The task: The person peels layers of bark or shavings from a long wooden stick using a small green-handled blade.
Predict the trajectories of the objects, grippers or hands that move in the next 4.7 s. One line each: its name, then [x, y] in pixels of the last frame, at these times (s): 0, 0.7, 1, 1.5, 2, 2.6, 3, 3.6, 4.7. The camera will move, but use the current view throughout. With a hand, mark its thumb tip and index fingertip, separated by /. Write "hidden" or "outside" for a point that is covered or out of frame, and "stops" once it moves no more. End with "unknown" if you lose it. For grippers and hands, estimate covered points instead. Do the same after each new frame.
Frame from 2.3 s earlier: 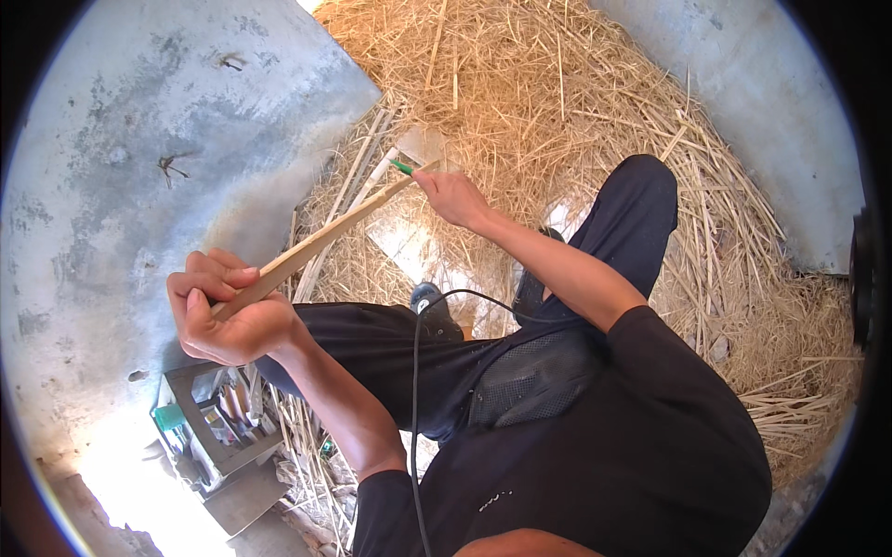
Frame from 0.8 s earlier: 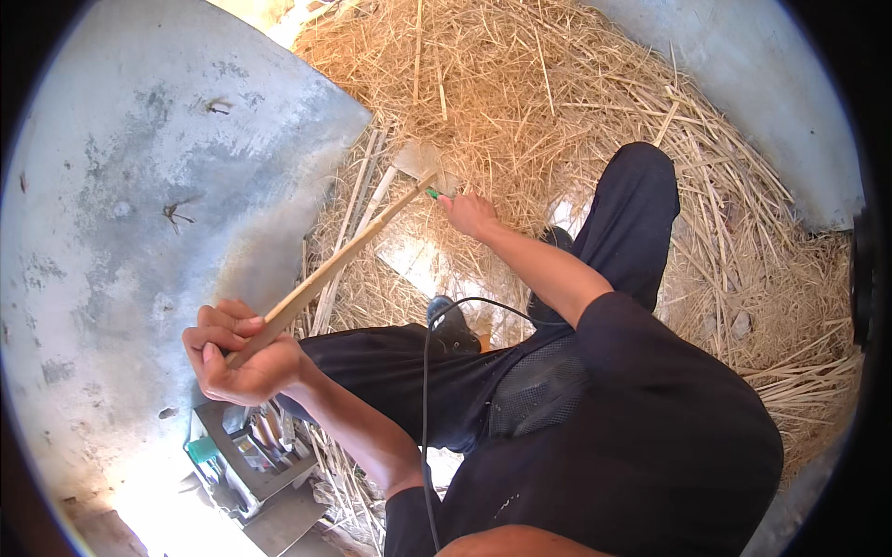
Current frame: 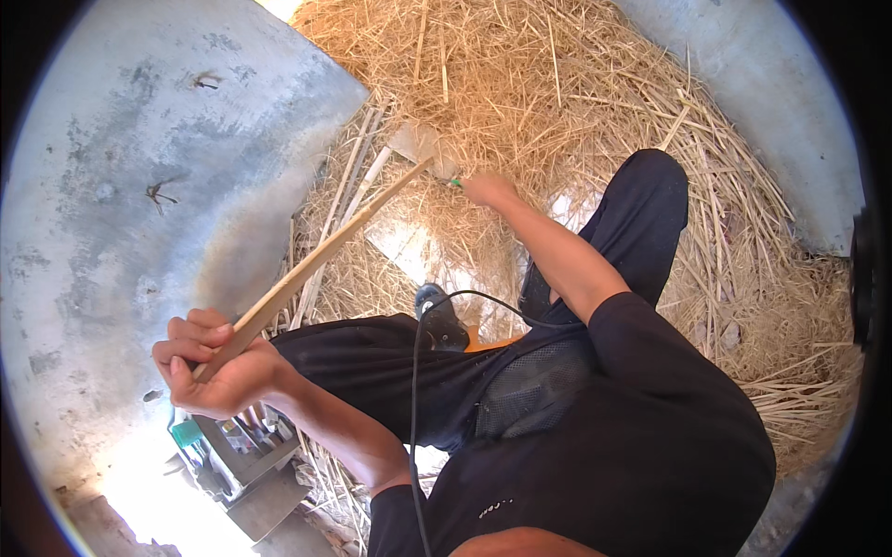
long wooden stick: [315, 260] [305, 260] [306, 254] [308, 261] [309, 259] [292, 286] [301, 286] [301, 276] [304, 258]
green-handled knife: [456, 182] [423, 171] [440, 174] [460, 175] [436, 171] [402, 207] [410, 235] [411, 206] [436, 219]
left hand: [172, 359]/[199, 354] [164, 355]/[188, 356] [167, 353]/[190, 350] [169, 364]/[198, 358] [174, 368]/[205, 355] [157, 375]/[196, 358] [164, 389]/[200, 341] [163, 387]/[199, 345] [160, 331]/[216, 354]
right hand: [463, 182]/[480, 192] [432, 176]/[447, 189] [444, 186]/[457, 189] [464, 184]/[475, 188] [441, 173]/[455, 188] [417, 222]/[425, 240] [423, 244]/[434, 250] [430, 220]/[432, 232] [432, 227]/[449, 233]

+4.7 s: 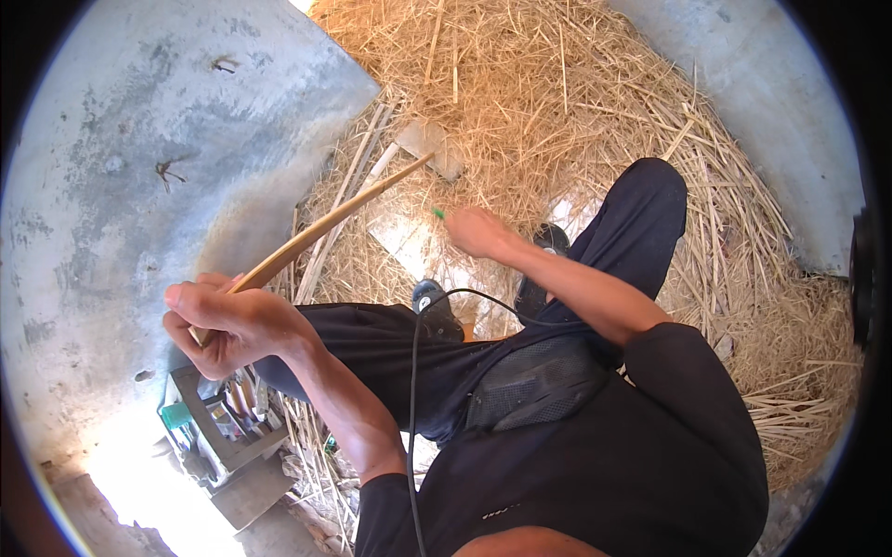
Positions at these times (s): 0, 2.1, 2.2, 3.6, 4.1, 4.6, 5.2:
long wooden stick: [315, 231] [324, 229] [322, 229] [323, 232] [307, 238] [288, 235] [300, 264]
green-handled knife: [439, 213] [405, 199] [402, 197] [389, 197] [427, 199] [400, 177] [349, 258]
left hand: [168, 289]/[221, 317] [165, 284]/[218, 313] [163, 283]/[215, 310] [174, 281]/[227, 307] [174, 282]/[224, 309] [155, 272]/[188, 265] [183, 296]/[256, 290]
right hand: [435, 220]/[451, 228] [417, 204]/[433, 226] [418, 204]/[434, 226] [413, 211]/[422, 224] [435, 203]/[450, 227] [409, 202]/[419, 206] [373, 279]/[402, 279]

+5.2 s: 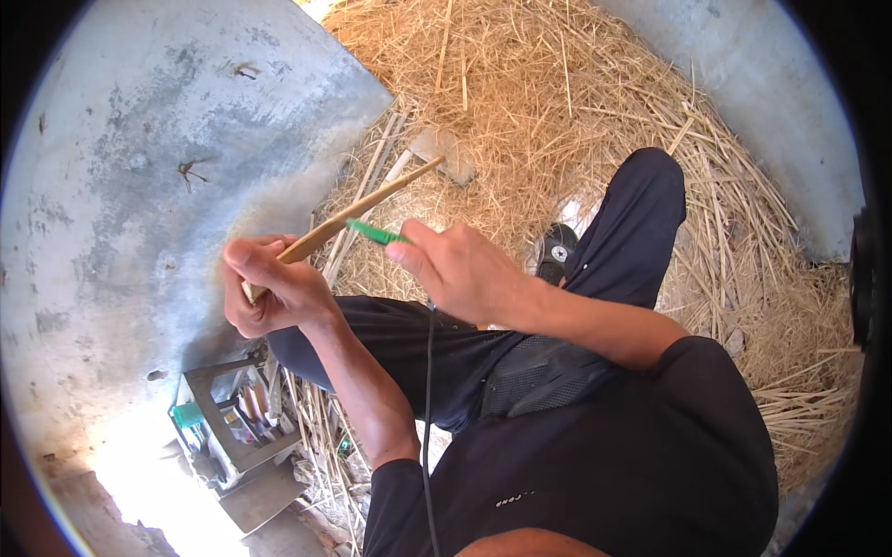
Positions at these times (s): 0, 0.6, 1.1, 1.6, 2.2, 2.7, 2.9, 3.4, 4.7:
long wooden stick: [332, 226] [346, 228] [345, 228] [354, 227] [356, 226] [357, 230] [350, 231] [340, 218] [391, 255]
green-handled knife: [374, 234] [379, 261] [398, 250] [428, 215] [415, 206] [433, 197] [383, 230] [369, 230] [422, 252]
left hand: [220, 245]/[287, 253] [241, 245]/[293, 264] [237, 242]/[288, 265] [241, 236]/[294, 265] [245, 238]/[293, 268] [249, 247]/[295, 271] [242, 249]/[289, 276] [224, 235]/[278, 245] [294, 361]/[338, 357]
right hand: [397, 251]/[423, 256] [403, 280]/[428, 282] [411, 269]/[437, 276] [443, 227]/[457, 242] [435, 212]/[454, 236] [446, 205]/[458, 222] [414, 233]/[426, 253] [402, 238]/[414, 255] [441, 257]/[459, 267]

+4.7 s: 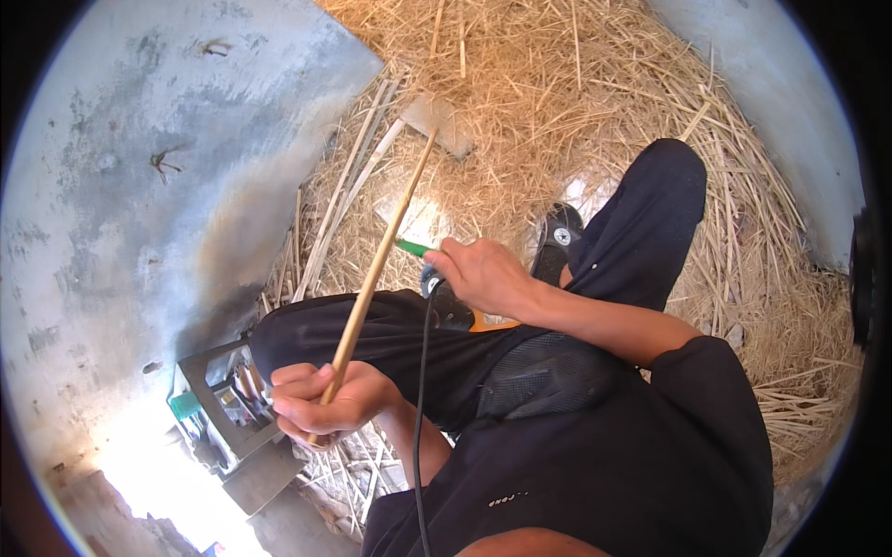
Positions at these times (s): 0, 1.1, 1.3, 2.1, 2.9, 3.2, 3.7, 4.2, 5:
long wooden stick: [375, 273] [342, 274] [344, 273] [346, 262] [339, 251] [322, 209] [327, 256] [312, 302] [354, 310]
green-handled knife: [413, 248] [406, 203] [408, 204] [411, 188] [470, 179] [424, 143] [395, 268] [393, 300] [454, 229]
left hand: [275, 406]/[322, 390] [243, 386]/[291, 392] [244, 382]/[289, 383] [247, 358]/[285, 386] [216, 341]/[260, 369] [157, 348]/[201, 317] [193, 399]/[257, 377] [214, 407]/[273, 386] [263, 422]/[334, 387]
right hand: [434, 255]/[454, 262] [420, 205]/[438, 219] [417, 206]/[438, 221] [424, 193]/[446, 204] [488, 184]/[486, 183] [431, 156]/[437, 161] [419, 277]/[432, 288] [409, 321]/[442, 312] [451, 251]/[476, 255]

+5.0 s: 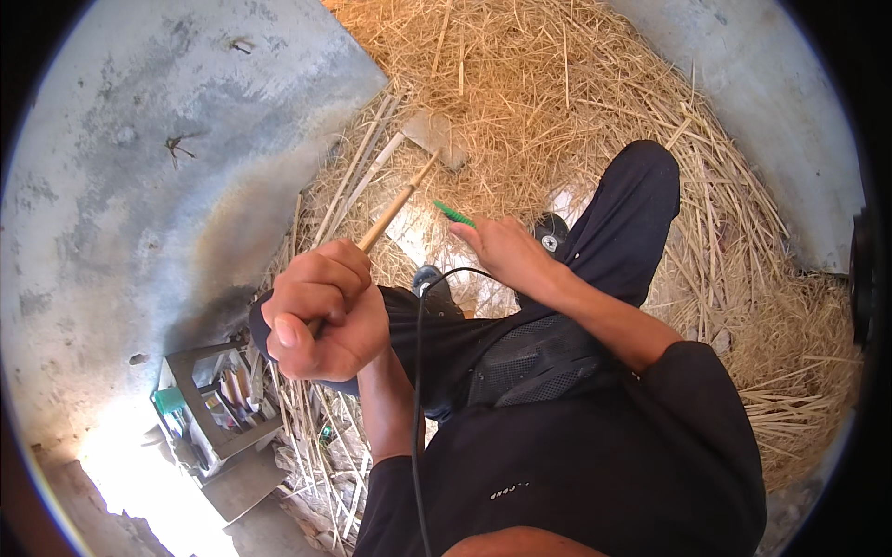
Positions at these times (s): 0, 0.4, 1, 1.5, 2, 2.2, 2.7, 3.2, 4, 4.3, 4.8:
long wooden stick: [372, 237] [356, 236] [360, 235] [341, 236] [335, 235] [337, 242] [352, 232] [358, 233] [365, 232] [350, 236] [354, 245]
green-handled knife: [452, 214] [420, 242] [444, 216] [400, 245] [406, 208] [375, 240] [415, 191] [381, 208] [398, 202] [392, 203] [411, 228]
left hand: [273, 332]/[343, 318] [243, 336]/[305, 322] [245, 334]/[309, 319] [223, 335]/[281, 317] [208, 337]/[267, 316] [216, 336]/[276, 319] [216, 330]/[278, 317] [219, 326]/[280, 316] [234, 327]/[286, 319] [216, 331]/[271, 323] [235, 334]/[291, 325]
right hand: [449, 232]/[470, 240] [428, 260]/[448, 263] [439, 233]/[462, 240] [416, 257]/[436, 260] [410, 215]/[441, 235] [400, 245]/[423, 256] [426, 201]/[461, 224] [405, 214]/[432, 238] [421, 207]/[446, 228] [412, 212]/[441, 234] [425, 239]/[455, 261]

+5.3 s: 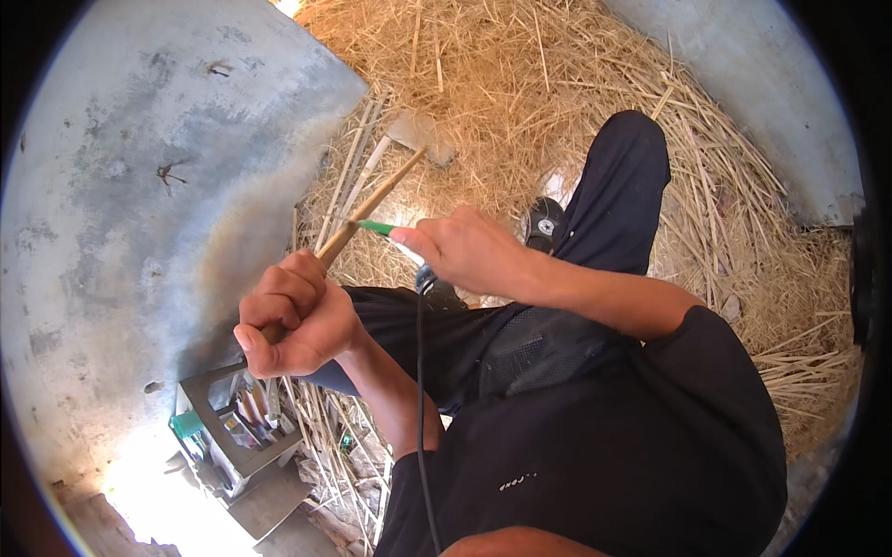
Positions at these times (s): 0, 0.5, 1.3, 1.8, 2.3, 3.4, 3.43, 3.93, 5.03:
long wooden stick: [341, 238] [351, 231] [341, 250] [337, 250] [352, 236] [348, 217] [349, 216] [339, 218] [334, 213]
green-handled knife: [376, 228] [407, 201] [393, 233] [398, 224] [387, 225] [387, 194] [389, 192] [411, 178] [407, 168]
left hand: [235, 333]/[289, 320] [247, 328]/[301, 315] [258, 338]/[309, 324] [253, 335]/[308, 325] [256, 334]/[300, 324] [210, 340]/[253, 345] [211, 338]/[252, 346] [210, 318]/[249, 329] [199, 334]/[249, 340]
right hand: [404, 232]/[442, 248] [420, 212]/[449, 231] [409, 242]/[435, 253] [416, 237]/[446, 245] [407, 228]/[441, 251] [405, 197]/[430, 221] [403, 197]/[429, 220] [416, 182]/[448, 205] [421, 168]/[442, 198]

